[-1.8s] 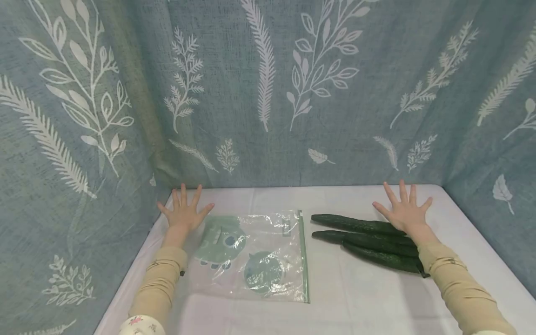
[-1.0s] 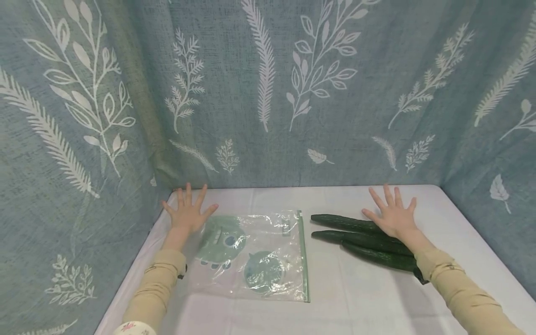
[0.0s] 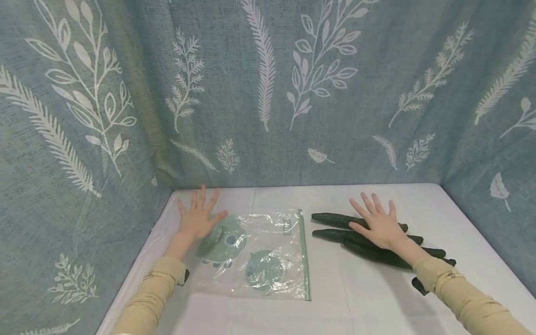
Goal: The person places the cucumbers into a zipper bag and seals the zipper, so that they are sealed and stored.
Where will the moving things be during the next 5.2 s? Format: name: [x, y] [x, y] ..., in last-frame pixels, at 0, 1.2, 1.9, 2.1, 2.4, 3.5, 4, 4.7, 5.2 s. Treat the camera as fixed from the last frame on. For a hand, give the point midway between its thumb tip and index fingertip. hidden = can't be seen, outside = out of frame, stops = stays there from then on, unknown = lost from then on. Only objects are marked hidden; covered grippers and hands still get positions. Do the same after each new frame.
left hand: [214, 199] [243, 216] [270, 240] [276, 248] [282, 261] [286, 262] [285, 261] [279, 256] [278, 245]

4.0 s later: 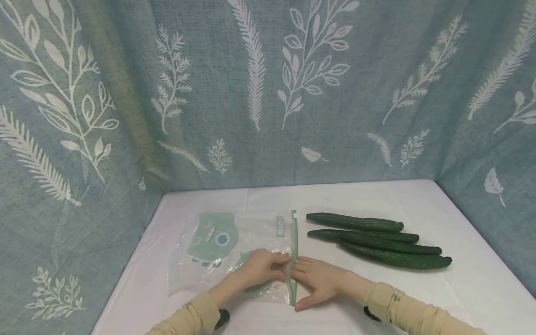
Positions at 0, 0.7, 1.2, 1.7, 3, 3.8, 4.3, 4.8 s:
left hand: [280, 264] [273, 259] [272, 248] [272, 247] [275, 253] stops
right hand: [278, 283] [279, 281] [279, 280] [278, 280] [280, 279] [292, 266] [305, 251] [323, 227]

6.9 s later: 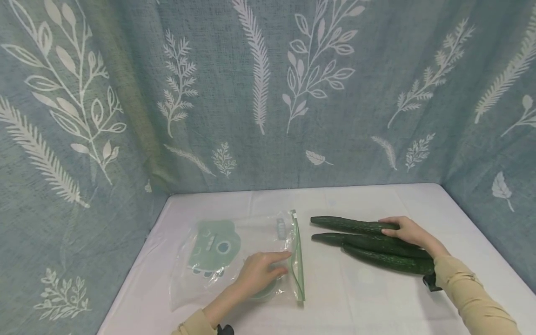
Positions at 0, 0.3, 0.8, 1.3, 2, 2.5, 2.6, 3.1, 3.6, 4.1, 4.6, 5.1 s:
dark green cucumber: [358, 226] [358, 226] [358, 226] [355, 227] [357, 218] [351, 225] [349, 226] [344, 227] [346, 227] [342, 233] [319, 245] [310, 249]
left hand: [279, 259] [279, 258] [279, 258] [278, 258] [278, 257] [277, 254] [277, 253] [276, 251] stops
right hand: [365, 224] [365, 224] [365, 225] [363, 223] [369, 218] [363, 223] [361, 225] [357, 227] [359, 227] [353, 230] [334, 240] [326, 244]

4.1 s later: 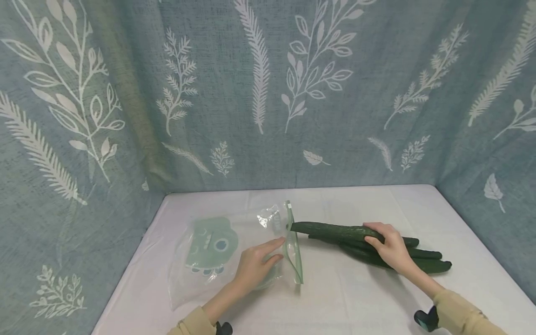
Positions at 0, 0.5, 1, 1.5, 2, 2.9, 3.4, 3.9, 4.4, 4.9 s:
dark green cucumber: [339, 233] [317, 244] [308, 248] [294, 254] [280, 259] [253, 264] [244, 266] [243, 268] [244, 271] [245, 272]
right hand: [350, 229] [331, 240] [323, 243] [307, 248] [295, 250] [274, 254] [265, 253] [261, 253] [264, 263] [264, 261]

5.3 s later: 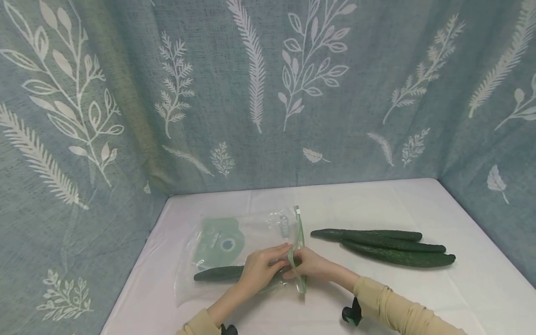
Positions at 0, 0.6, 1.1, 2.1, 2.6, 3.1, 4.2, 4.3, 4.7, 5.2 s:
right hand: [269, 262] [271, 266] [271, 260] [287, 257] [300, 254] [312, 241] [356, 218] [360, 218] [372, 221] [373, 228]

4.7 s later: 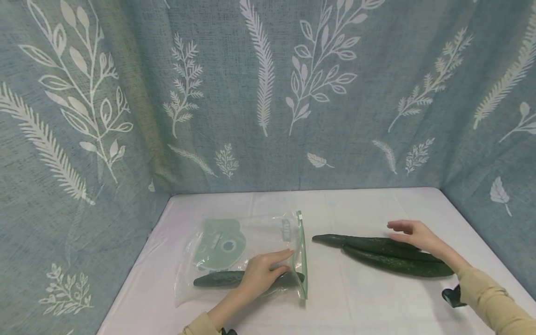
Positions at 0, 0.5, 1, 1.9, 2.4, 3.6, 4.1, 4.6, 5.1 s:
dark green cucumber: [368, 242] [368, 242] [368, 242] [367, 241] [367, 241] [365, 232] [361, 230] [357, 237] [356, 239]
right hand: [374, 227] [375, 235] [375, 239] [373, 238] [373, 238] [374, 227] [371, 226] [369, 232] [367, 233]

